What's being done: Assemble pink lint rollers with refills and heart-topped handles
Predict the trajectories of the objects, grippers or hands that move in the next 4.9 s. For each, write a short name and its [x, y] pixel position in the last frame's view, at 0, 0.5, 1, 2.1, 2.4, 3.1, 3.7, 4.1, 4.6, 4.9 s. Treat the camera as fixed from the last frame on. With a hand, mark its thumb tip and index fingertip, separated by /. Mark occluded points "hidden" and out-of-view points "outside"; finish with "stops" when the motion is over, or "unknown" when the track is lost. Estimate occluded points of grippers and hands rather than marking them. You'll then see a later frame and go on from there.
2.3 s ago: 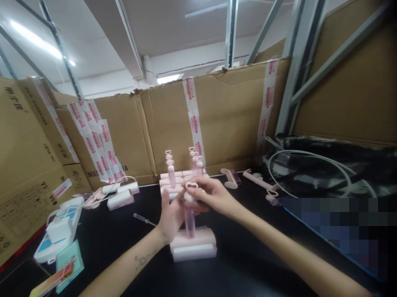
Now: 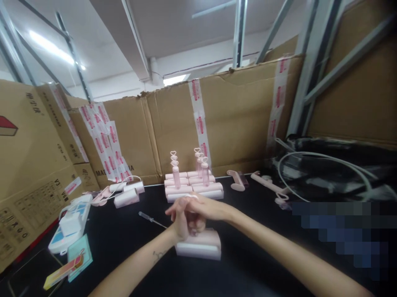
pink lint roller with heart-topped handle: [198, 241] [197, 239] [180, 199] [182, 196] stops
translucent purple roller cover: [128, 202] [128, 202] [128, 202] [199, 202] [209, 204] [187, 197] [201, 244] [185, 247] [179, 244] [183, 244]
white refill roll: [126, 197] [126, 197] [126, 197] [198, 205] [208, 208] [209, 213] [221, 207] [205, 214] [203, 215] [210, 209]
small clear-handled screwdriver: [151, 219] [151, 219] [156, 228] [148, 225] stops
left hand: [181, 195]/[194, 221] [176, 191]/[185, 193] [154, 228]/[155, 217] [191, 217]/[200, 207] [202, 225]/[212, 216] [184, 209]/[178, 196] [194, 243]/[190, 231] [177, 261]/[179, 235] [170, 259]/[175, 234] [173, 262]/[176, 233]
right hand: [182, 202]/[168, 209] [217, 257]/[197, 220] [192, 204]/[191, 192] [206, 197]/[195, 205] [213, 194]/[201, 200] [205, 197]/[203, 202] [219, 200]/[216, 186] [202, 210]/[199, 196] [199, 218]/[196, 202] [222, 197]/[215, 189]

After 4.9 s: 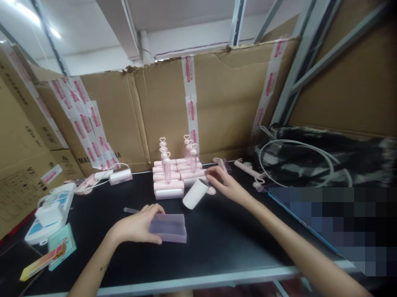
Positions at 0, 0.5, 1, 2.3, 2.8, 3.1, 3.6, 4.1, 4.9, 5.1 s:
translucent purple roller cover: [168, 228] [176, 234] stops
white refill roll: [195, 194] [211, 196] [212, 198] [207, 196] [210, 184] [181, 172] [166, 197] [179, 203] [170, 211] [171, 231]
round pink end cap: [211, 191] [216, 189] [220, 188] [207, 185] [203, 167] hidden hidden hidden hidden hidden
pink roller frame: [220, 164] [220, 164] [220, 164] [220, 164] [228, 167] [235, 169] [187, 183] [183, 191] [180, 196] [181, 215]
left hand: [158, 243]/[163, 217] [214, 211]/[212, 191] [213, 201]/[205, 185] [210, 201]/[211, 176] [213, 189]/[202, 166] [177, 163]/[180, 162] [162, 177]/[157, 174] [178, 190]/[164, 180] [181, 228]/[172, 191] [177, 246]/[177, 203]
right hand: [207, 181]/[202, 175] [214, 195]/[207, 191] [219, 189]/[213, 185] [226, 163]/[221, 159] unknown

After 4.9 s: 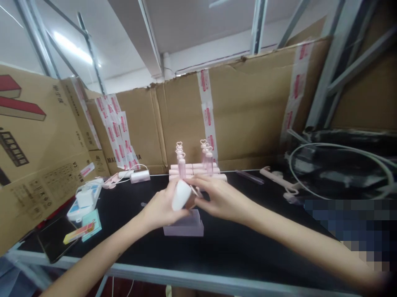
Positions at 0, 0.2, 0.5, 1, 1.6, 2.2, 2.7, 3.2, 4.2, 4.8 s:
translucent purple roller cover: [184, 225] [184, 225] [184, 225] [184, 225] [196, 223] [197, 223] [197, 223] [195, 224] [199, 226] [199, 226]
white refill roll: [181, 196] [182, 211] [178, 208] [193, 185] [196, 219] [198, 221] [198, 222] [196, 222] [199, 224] [199, 224]
pink roller frame: [194, 194] [195, 212] [191, 206] [203, 184] [192, 208] [197, 211] [196, 211] [195, 213] [200, 213] [200, 213]
translucent pink handle: [250, 177] [250, 177] [250, 177] [250, 177] [250, 177] [242, 174] [195, 191] [190, 194] [202, 195] [196, 194]
pink heart-shaped handle cap: [292, 196] [292, 196] [292, 196] [292, 196] [292, 196] [292, 196] [292, 196] [292, 196] [293, 200] [198, 174]
left hand: [192, 217]/[186, 184] [188, 231]/[190, 195] [182, 224]/[187, 193] [192, 213]/[180, 168] [187, 227]/[177, 188] [185, 226]/[183, 193] [185, 226]/[183, 194] [185, 227]/[182, 194] [190, 249]/[188, 229] [210, 193]/[202, 194]
right hand: [198, 200]/[183, 189] [196, 210]/[184, 204] [196, 206]/[184, 204] [198, 179]/[193, 172] [191, 213]/[189, 207] [243, 174]/[247, 171] [201, 194]/[197, 190] [195, 197]/[190, 195] [271, 188]/[271, 182] [197, 174]/[198, 172]

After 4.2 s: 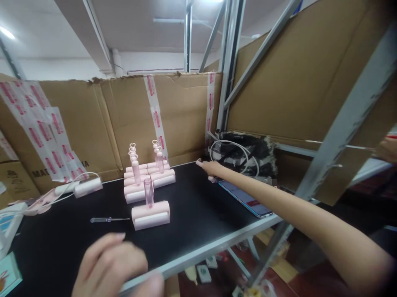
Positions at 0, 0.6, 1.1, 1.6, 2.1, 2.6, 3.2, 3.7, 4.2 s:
translucent purple roller cover: [152, 222] [152, 222] [152, 222] [152, 222] [152, 222] [152, 222] [175, 189] [169, 187] [169, 187]
white refill roll: [152, 219] [152, 219] [152, 219] [152, 219] [152, 219] [152, 219] [175, 187] [169, 185] [169, 185]
pink roller frame: [150, 210] [150, 210] [150, 210] [150, 210] [150, 210] [150, 210] [174, 181] [168, 179] [168, 179]
translucent pink handle: [149, 192] [147, 192] [148, 191] [146, 192] [151, 193] [149, 193] [174, 168] [165, 167] [165, 167]
pink heart-shaped handle cap: [212, 178] [146, 172] [144, 174] [144, 175] [148, 174] [147, 174] [174, 154] [164, 153] [164, 153]
translucent purple roller cover: [89, 190] [89, 190] [89, 190] [89, 190] [89, 190] [89, 190] [89, 190] [89, 190] [104, 195]
white refill roll: [87, 186] [87, 186] [87, 186] [87, 186] [87, 186] [87, 186] [87, 186] [87, 186] [101, 191]
small clear-handled screwdriver: [109, 219] [109, 219] [109, 219] [109, 219] [109, 219] [109, 219] [112, 217] [70, 217] [70, 217]
left hand: [141, 249]/[135, 232] [158, 187]/[153, 189] [157, 187]/[152, 191] [146, 182]/[155, 183] [141, 168]/[148, 188] [139, 171]/[153, 187] [109, 206]/[109, 199] [91, 193]/[88, 182] [95, 201]/[97, 182]
right hand: [201, 172]/[201, 168] [146, 172]/[147, 171] [140, 174]/[145, 176] [139, 177]/[143, 178] [136, 177]/[127, 181] [140, 179]/[136, 165] [176, 185]/[176, 178] [169, 201]/[167, 201] [168, 209]/[165, 209]

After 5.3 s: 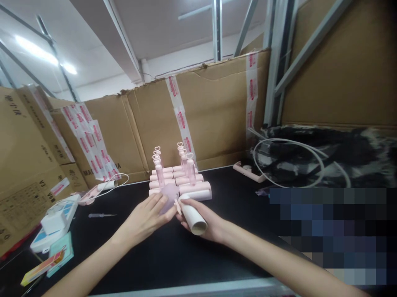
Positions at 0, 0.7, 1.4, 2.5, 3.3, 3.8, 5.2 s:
translucent purple roller cover: [168, 198] [149, 218] [144, 217] [137, 216] stops
white refill roll: [192, 216] [198, 206] [165, 225] [168, 227] [162, 229] [169, 235] [165, 217]
round pink end cap: [177, 206] [177, 240] [177, 240] [193, 213] [173, 214] [179, 225] [162, 201]
pink roller frame: [249, 172] [249, 172] [249, 172] [249, 172] [249, 172] [241, 166] [195, 212]
left hand: [158, 211]/[174, 207] [149, 229]/[147, 205] [157, 231]/[155, 200] [188, 222]/[183, 212] [171, 207]/[181, 208] [181, 224]/[193, 231] [190, 249]/[158, 194]
right hand: [180, 199]/[178, 205] [184, 205]/[184, 192] [168, 232]/[166, 212] [192, 215]/[186, 211] [178, 231]/[166, 218] [226, 166]/[225, 165] [181, 195]/[179, 197]

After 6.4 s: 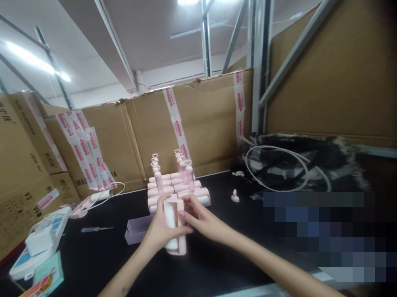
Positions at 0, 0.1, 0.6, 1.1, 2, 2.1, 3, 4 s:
translucent purple roller cover: [139, 230] [139, 230] [139, 230] [139, 230] [139, 230] [139, 230] [172, 249] [169, 251]
white refill roll: [171, 224] [171, 227] [182, 236] [176, 244] [174, 215] [176, 212] [174, 245] [173, 247]
pink roller frame: [181, 225] [181, 229] [191, 236] [187, 243] [183, 217] [185, 211] [171, 233] [168, 234]
translucent pink handle: [256, 196] [256, 196] [256, 196] [256, 196] [256, 196] [256, 196] [256, 196] [217, 197]
left hand: [190, 226]/[172, 195] [190, 232]/[175, 199] [186, 250]/[181, 213] [181, 257]/[181, 228] [183, 235]/[160, 184] [161, 239]/[152, 192] [162, 248]/[161, 223] [159, 234]/[157, 215]
right hand: [182, 211]/[179, 204] [184, 215]/[178, 203] [194, 230]/[192, 233] [191, 238]/[187, 237] [180, 209]/[174, 199] [182, 204]/[178, 195] [192, 208]/[181, 198] [219, 198]/[215, 193]

